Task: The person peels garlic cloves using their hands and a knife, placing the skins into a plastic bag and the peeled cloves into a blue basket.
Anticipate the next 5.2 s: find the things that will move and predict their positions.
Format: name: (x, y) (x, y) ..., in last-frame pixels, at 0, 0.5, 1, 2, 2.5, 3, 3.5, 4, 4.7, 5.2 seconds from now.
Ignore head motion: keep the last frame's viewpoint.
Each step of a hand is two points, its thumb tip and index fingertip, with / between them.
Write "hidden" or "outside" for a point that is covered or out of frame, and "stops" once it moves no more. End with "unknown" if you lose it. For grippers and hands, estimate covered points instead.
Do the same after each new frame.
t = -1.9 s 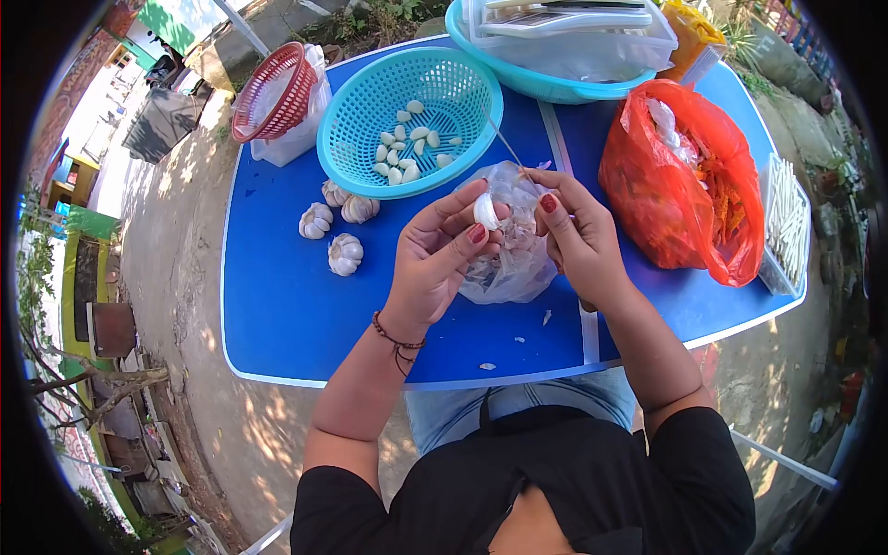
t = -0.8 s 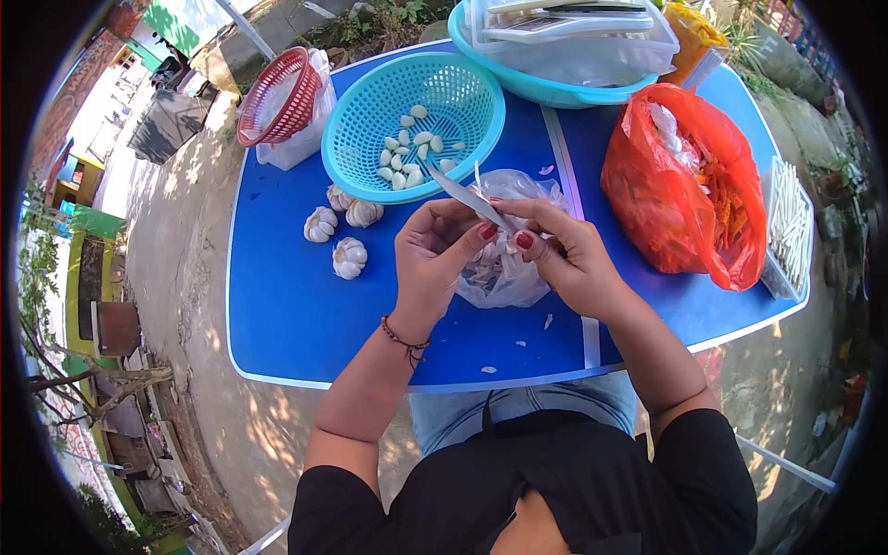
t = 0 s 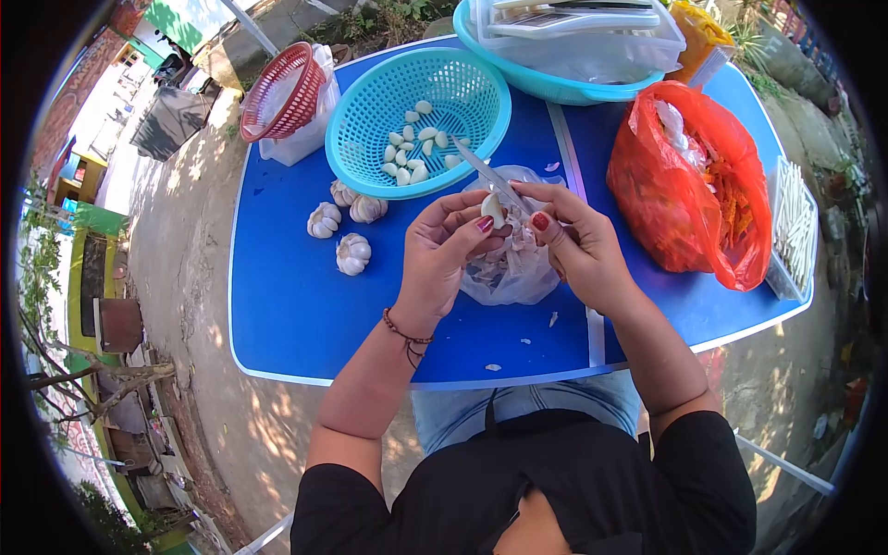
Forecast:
kitchen knife with wooden handle: (524, 215) (514, 232) (516, 224) (537, 223) (539, 217) (537, 214) (528, 207) (505, 234) stops
garlic clove: (493, 210) (491, 212) (489, 217) (488, 213) (487, 209) (476, 199) (472, 195) (485, 206) (480, 207) (477, 202)
left hand: (484, 221)/(486, 195) (476, 222)/(487, 197) (477, 224)/(482, 210) (478, 216)/(486, 203) (478, 213)/(487, 198) (467, 203)/(481, 184) (461, 200)/(469, 177) (479, 223)/(480, 193) (474, 218)/(475, 201) (472, 219)/(473, 200)
right hand: (535, 222)/(520, 191) (526, 243)/(515, 187) (532, 233)/(507, 210) (550, 204)/(517, 210) (548, 205)/(518, 198) (550, 207)/(520, 191) (540, 222)/(530, 209) (526, 251)/(511, 207) (521, 247)/(502, 209) (520, 247)/(502, 207)

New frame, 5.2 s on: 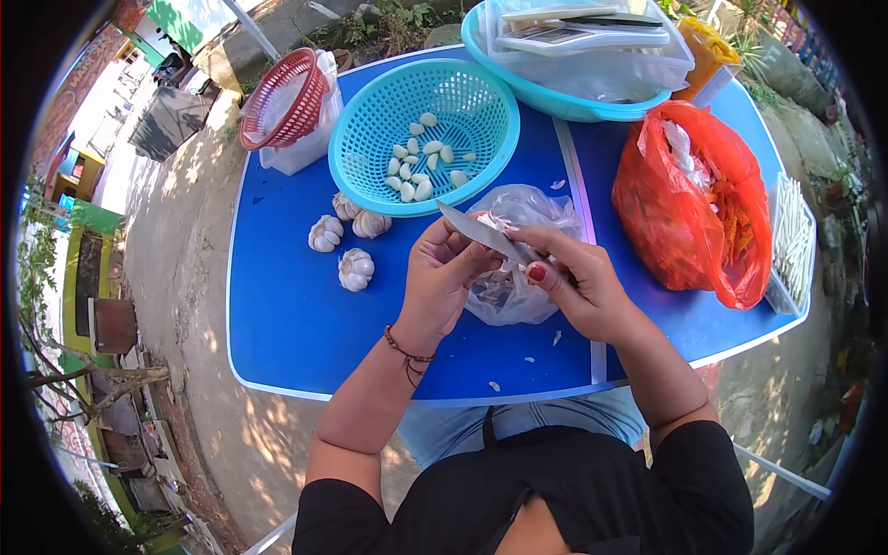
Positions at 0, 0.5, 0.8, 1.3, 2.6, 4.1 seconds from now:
kitchen knife with wooden handle: (516, 253) (517, 253) (524, 248) (561, 220) (551, 227) (542, 232)
garlic clove: (487, 223) (490, 227) (495, 233) (502, 241) (501, 249) (490, 232)
left hand: (481, 241)/(482, 221) (485, 247)/(483, 216) (489, 246)/(487, 222) (495, 249)/(500, 220) (492, 257)/(496, 232) (484, 243)/(486, 215)
right hand: (530, 271)/(513, 231) (531, 273)/(514, 234) (535, 259)/(517, 229) (568, 224)/(546, 206) (561, 241)/(542, 213) (548, 249)/(537, 218)

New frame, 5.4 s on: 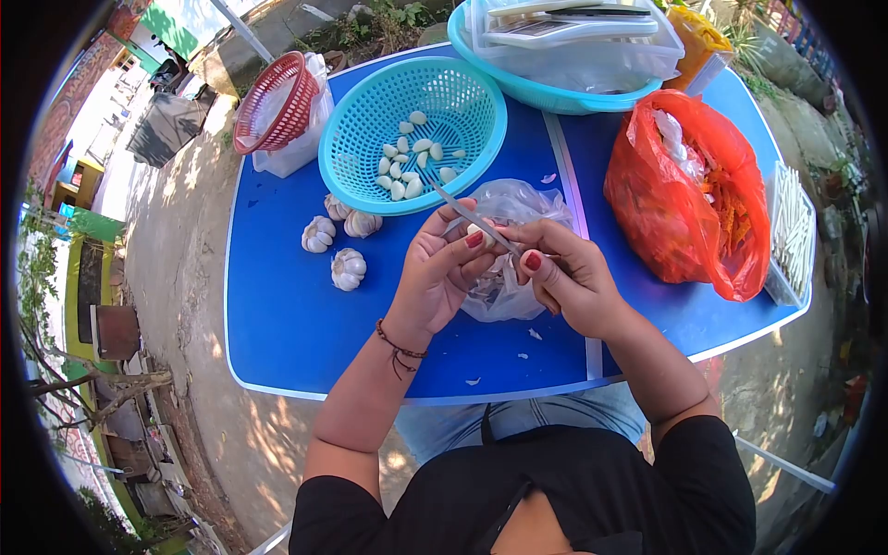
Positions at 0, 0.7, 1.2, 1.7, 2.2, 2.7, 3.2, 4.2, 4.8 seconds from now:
kitchen knife with wooden handle: (511, 248) (557, 217) (521, 237) (527, 245) (532, 234) (532, 239) (544, 232) (497, 231) (518, 228)
garlic clove: (479, 232) (495, 236) (493, 229) (489, 224) (485, 218) (506, 238) (516, 243) hidden hidden
left hand: (468, 238)/(475, 211) (480, 247)/(489, 214) (486, 246)/(483, 214) (482, 238)/(480, 206) (473, 226)/(485, 207) (504, 255)/(493, 219) (512, 264)/(507, 230) (452, 224)/(451, 206) (478, 272)/(486, 257)
right hand: (526, 257)/(504, 236) (567, 212)/(540, 193) (531, 244)/(505, 216) (535, 238)/(505, 214) (541, 231)/(514, 207) (538, 236)/(520, 219) (526, 245)/(526, 244) (492, 251)/(484, 204) (514, 246)/(506, 213)

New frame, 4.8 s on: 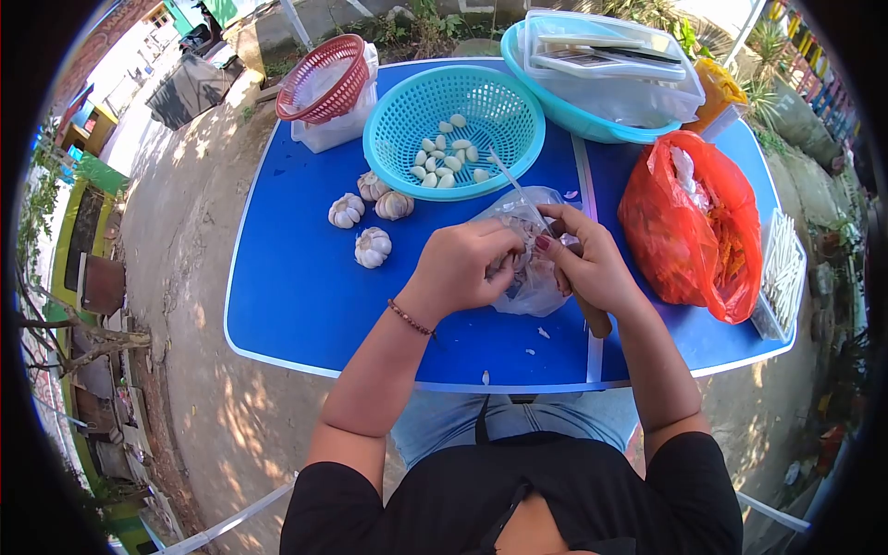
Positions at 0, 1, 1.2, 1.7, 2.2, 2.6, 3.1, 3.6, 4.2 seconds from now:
kitchen knife with wooden handle: (547, 229) (568, 235) (565, 239) (566, 235) (542, 244) (535, 247) (538, 236) (539, 254) (526, 243)
garlic clove: hidden (537, 253) (535, 249) (533, 239) (515, 216) (515, 220) (527, 240) (518, 227) (516, 227)
left hand: (506, 263)/(516, 250) (524, 263)/(536, 228) (530, 263)/(542, 228) (522, 236)/(529, 222) (509, 233)/(510, 203) (506, 238)/(511, 210) (521, 241)/(523, 228) (508, 239)/(510, 217) (505, 238)/(509, 217)
right hand: (542, 244)/(536, 215) (545, 258)/(543, 222) (543, 259)/(542, 235) (542, 257)/(547, 236) (550, 260)/(543, 218) (545, 267)/(538, 223) (549, 252)/(540, 222) (546, 270)/(543, 226) (541, 265)/(535, 235)

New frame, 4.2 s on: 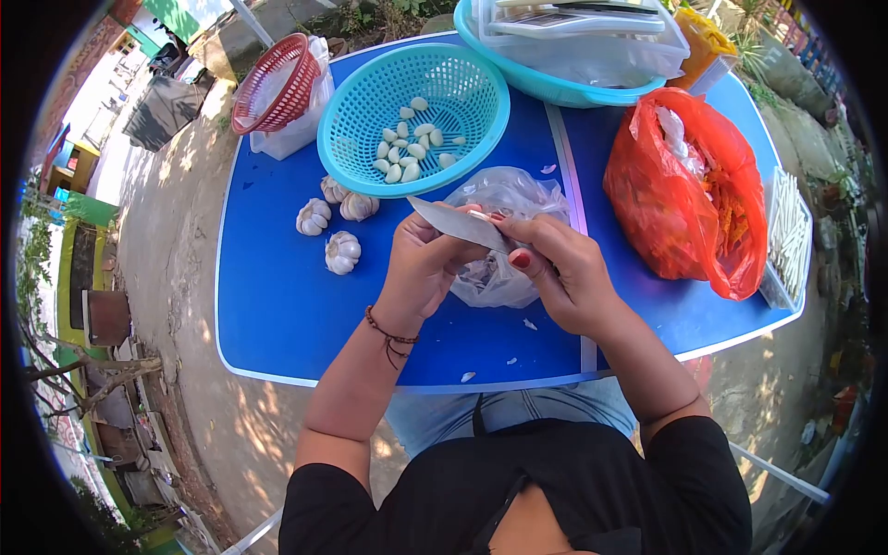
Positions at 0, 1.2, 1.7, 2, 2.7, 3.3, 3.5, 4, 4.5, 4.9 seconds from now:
kitchen knife with wooden handle: (491, 237) (505, 243) (500, 239) (513, 228) (515, 209) (523, 209) (511, 225) (501, 238) (510, 231) (512, 220)
garlic clove: (480, 218) (490, 219) (491, 221) (485, 224) (498, 220) (494, 215) (487, 222) (493, 219) (495, 222) (499, 228)
left hand: (469, 232)/(472, 207) (485, 240)/(476, 208) (489, 247)/(481, 211) (484, 235)/(483, 214) (484, 234)/(498, 207) (485, 231)/(489, 195) (485, 230)/(484, 198) (486, 239)/(488, 208) (487, 239)/(492, 213) (494, 238)/(492, 210)
right hand: (510, 260)/(501, 227) (514, 261)/(513, 208) (515, 260)/(508, 223) (521, 250)/(512, 222) (531, 232)/(525, 203) (533, 226)/(532, 204) (521, 245)/(526, 208) (512, 257)/(506, 209) (523, 248)/(514, 211) (523, 242)/(517, 206)

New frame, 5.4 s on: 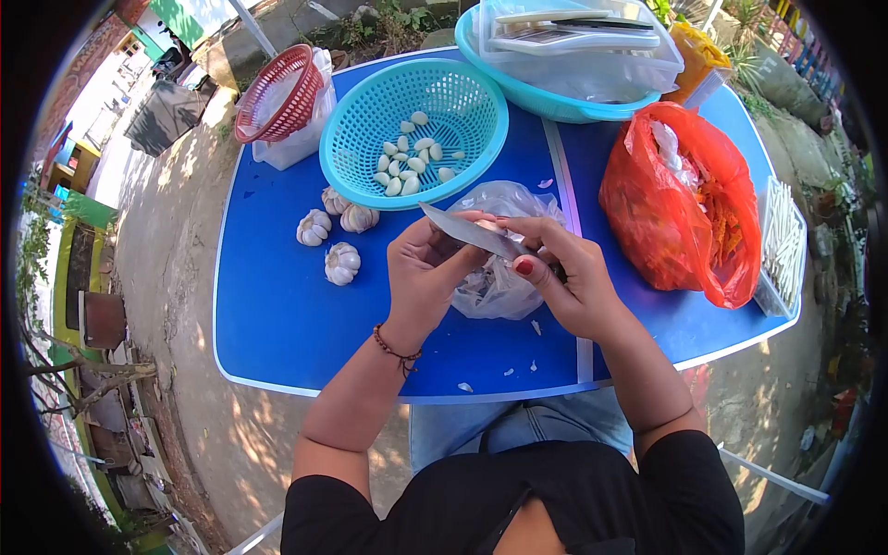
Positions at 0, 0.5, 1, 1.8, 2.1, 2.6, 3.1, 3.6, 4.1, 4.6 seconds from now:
kitchen knife with wooden handle: (505, 248) (517, 249) (526, 230) (570, 196) (519, 227) (503, 253) (510, 240) (498, 236) (491, 244) (509, 218)
garlic clove: (490, 229) (482, 239) (492, 251) (496, 258) (490, 238) (487, 232) (488, 238) (491, 221) (485, 220) (489, 233)
left hand: (484, 247)/(479, 214) (474, 247)/(477, 227) (480, 253)/(490, 228) (490, 258)/(501, 231) (497, 254)/(495, 220) (487, 256)/(483, 225) (488, 254)/(484, 230) (472, 242)/(494, 232) (464, 233)/(482, 213) (469, 233)/(487, 225)
right hand: (515, 263)/(507, 228) (535, 244)/(509, 255) (542, 239)/(519, 242) (573, 208)/(565, 192) (529, 245)/(531, 215) (510, 270)/(505, 225) (523, 256)/(508, 223) (513, 260)/(508, 215) (507, 267)/(500, 226) (528, 238)/(524, 203)

